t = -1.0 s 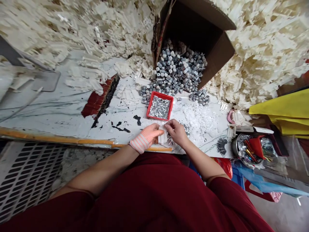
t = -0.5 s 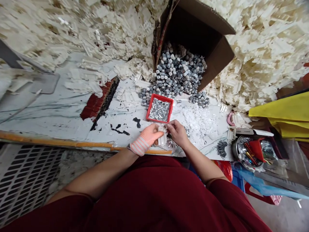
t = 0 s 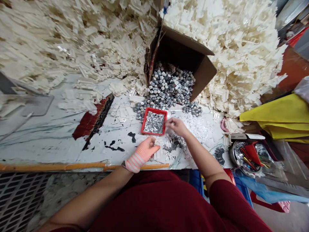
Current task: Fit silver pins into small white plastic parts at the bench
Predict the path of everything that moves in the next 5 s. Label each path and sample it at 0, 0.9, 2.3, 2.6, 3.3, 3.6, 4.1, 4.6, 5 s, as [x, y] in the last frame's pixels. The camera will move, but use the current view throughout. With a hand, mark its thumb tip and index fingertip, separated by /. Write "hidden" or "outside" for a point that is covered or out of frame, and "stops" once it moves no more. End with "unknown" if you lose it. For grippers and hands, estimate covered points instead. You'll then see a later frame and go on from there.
white plastic housing: [157, 150] [155, 144] [162, 154] [159, 153] [162, 149] [155, 153] [156, 152] [152, 142] [150, 147]
white plastic cover: hidden hidden hidden hidden [173, 152] [161, 153] [158, 150] [152, 142] [150, 147]
right hand: [165, 125]/[165, 125] [160, 140]/[161, 143] [168, 139]/[170, 139] [215, 118]/[216, 116] [175, 143]/[175, 139] [161, 147]/[163, 143] [157, 145]/[160, 142] [158, 141]/[161, 135] [150, 157]/[150, 137]

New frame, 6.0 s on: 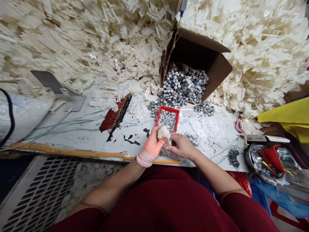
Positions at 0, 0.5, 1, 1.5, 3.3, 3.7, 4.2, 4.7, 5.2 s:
white plastic housing: [164, 135] [166, 142] [164, 141] [162, 142] hidden hidden hidden hidden hidden
white plastic cover: [164, 135] [166, 142] [164, 141] [162, 142] hidden hidden hidden hidden hidden
white plastic housing: hidden hidden hidden hidden hidden [169, 148] [165, 153] [162, 154] [162, 154]
left hand: [167, 138]/[163, 130] [167, 145]/[164, 136] [165, 145]/[160, 134] [166, 148]/[162, 137] unknown
right hand: [164, 147]/[171, 145] [160, 152]/[169, 139] [162, 153]/[167, 140] [156, 157]/[162, 145] [188, 132]/[184, 131] [173, 140]/[173, 140] [171, 145]/[170, 145] [187, 135]/[186, 134] [184, 133]/[181, 132]

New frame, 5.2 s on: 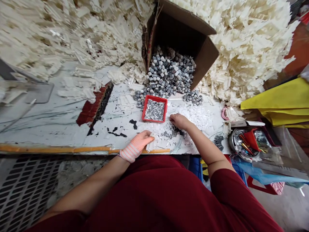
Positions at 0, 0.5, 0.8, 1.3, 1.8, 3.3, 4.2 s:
white plastic housing: [151, 142] [151, 142] [152, 141] [155, 137] [133, 131] [155, 140] [154, 137]
left hand: [155, 137]/[153, 136] [156, 136]/[153, 136] [156, 136]/[154, 136] [157, 133]/[154, 132] [136, 126]/[134, 124] [156, 136]/[152, 135] [155, 134]/[152, 133]
right hand: [173, 122]/[171, 121] [173, 123]/[171, 122] [175, 125]/[172, 123] [170, 127]/[168, 126] [164, 138]/[163, 138] [157, 134]/[158, 135] [160, 128]/[159, 130]

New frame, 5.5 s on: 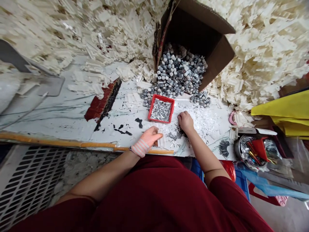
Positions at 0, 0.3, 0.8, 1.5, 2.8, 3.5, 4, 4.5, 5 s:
white plastic housing: [161, 138] [161, 138] [164, 137] [164, 137] [158, 137] [158, 128] [163, 132] [164, 133] [162, 135]
small grey-white cylinder: hidden hidden hidden hidden hidden [158, 123] [164, 125] [167, 127] [166, 130]
left hand: [164, 135]/[159, 133] [164, 135]/[160, 133] [166, 135]/[162, 133] [166, 132]/[161, 132] [163, 133]/[159, 132] [163, 127]/[159, 125] [167, 129]/[163, 128] [168, 130]/[167, 129] [165, 132]/[166, 128]
right hand: [179, 116]/[178, 117] [177, 115]/[177, 115] [171, 127]/[171, 129] [167, 127]/[167, 129] unknown

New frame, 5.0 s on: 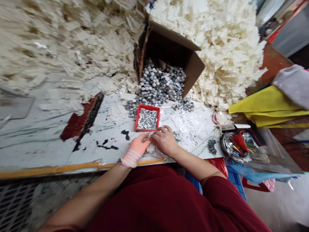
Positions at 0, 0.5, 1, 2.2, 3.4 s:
white plastic housing: [151, 143] [152, 148] hidden [150, 143] [142, 141]
white plastic cover: hidden [204, 101] [188, 112] [151, 142] [142, 141]
right hand: [152, 137]/[152, 139] [198, 108]/[199, 106] [190, 114]/[188, 116] [151, 139]/[155, 143] [137, 154]/[144, 144]

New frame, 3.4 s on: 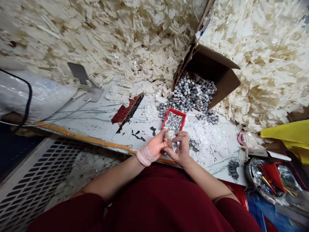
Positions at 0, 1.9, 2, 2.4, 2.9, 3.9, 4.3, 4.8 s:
white plastic housing: hidden hidden [145, 127] [170, 150] [168, 148] [166, 152] [167, 151] [167, 149]
right hand: [165, 150]/[171, 143] [194, 139]/[194, 140] [192, 139]/[192, 139] [188, 147]/[186, 145] [183, 138]/[182, 137] [193, 142]/[193, 141] [190, 142]/[187, 140] [194, 139]/[192, 138]

